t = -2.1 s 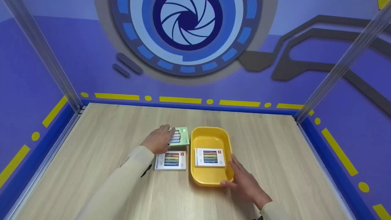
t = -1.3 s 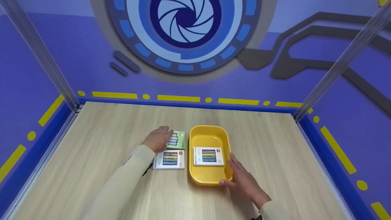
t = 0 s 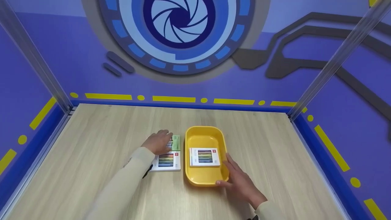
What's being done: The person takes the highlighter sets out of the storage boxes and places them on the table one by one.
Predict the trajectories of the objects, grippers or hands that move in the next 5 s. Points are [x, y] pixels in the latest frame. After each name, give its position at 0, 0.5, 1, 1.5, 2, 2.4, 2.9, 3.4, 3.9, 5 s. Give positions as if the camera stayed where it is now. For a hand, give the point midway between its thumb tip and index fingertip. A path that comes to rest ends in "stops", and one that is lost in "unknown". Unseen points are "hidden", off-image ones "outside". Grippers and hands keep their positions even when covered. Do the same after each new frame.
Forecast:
green panda highlighter box: [166, 143] [167, 143] [166, 143] [166, 147] [165, 150] [165, 155] [165, 159] [165, 161] stops
white highlighter box: [165, 161] [165, 161] [165, 162] [165, 166] [165, 170] [164, 175] [164, 179] [163, 181] [163, 182] [161, 183]
left hand: [174, 143] [175, 146] [175, 147] [175, 150] [175, 155] [175, 160] [174, 162] [174, 165] stops

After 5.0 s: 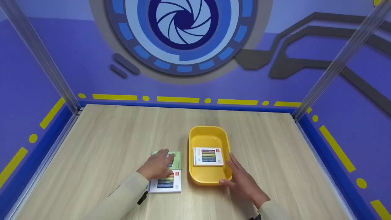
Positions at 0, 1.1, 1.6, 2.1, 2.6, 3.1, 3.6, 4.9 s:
left hand: [176, 165] [180, 157] [182, 155] [185, 153] [189, 151] [191, 151] [193, 151] [198, 155]

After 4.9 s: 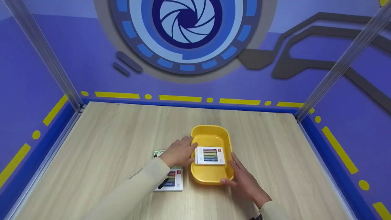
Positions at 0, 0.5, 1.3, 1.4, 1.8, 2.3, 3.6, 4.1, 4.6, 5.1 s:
left hand: [199, 154] [201, 155] [203, 156] [203, 156] [205, 157] [206, 158] [208, 159] [209, 158] [211, 159] [212, 159]

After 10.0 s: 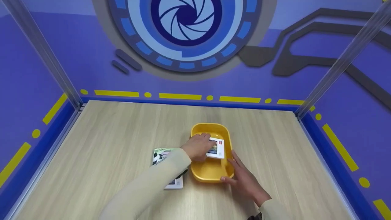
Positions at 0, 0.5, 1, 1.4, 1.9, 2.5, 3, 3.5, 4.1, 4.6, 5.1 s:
white highlighter box: [210, 147] [207, 146] [203, 145] [201, 144] [198, 143] [195, 142] [192, 141] [190, 139] [186, 138] [182, 136] [180, 135]
left hand: [213, 152] [210, 152] [206, 150] [203, 150] [201, 149] [198, 148] [197, 146] [194, 144] [191, 143] [187, 140] [184, 139]

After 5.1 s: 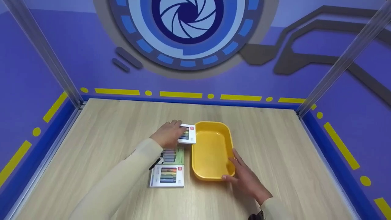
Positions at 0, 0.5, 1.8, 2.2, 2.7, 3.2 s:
white highlighter box: [181, 134] [175, 133] [170, 136] stops
left hand: [185, 138] [180, 138] [174, 138] stops

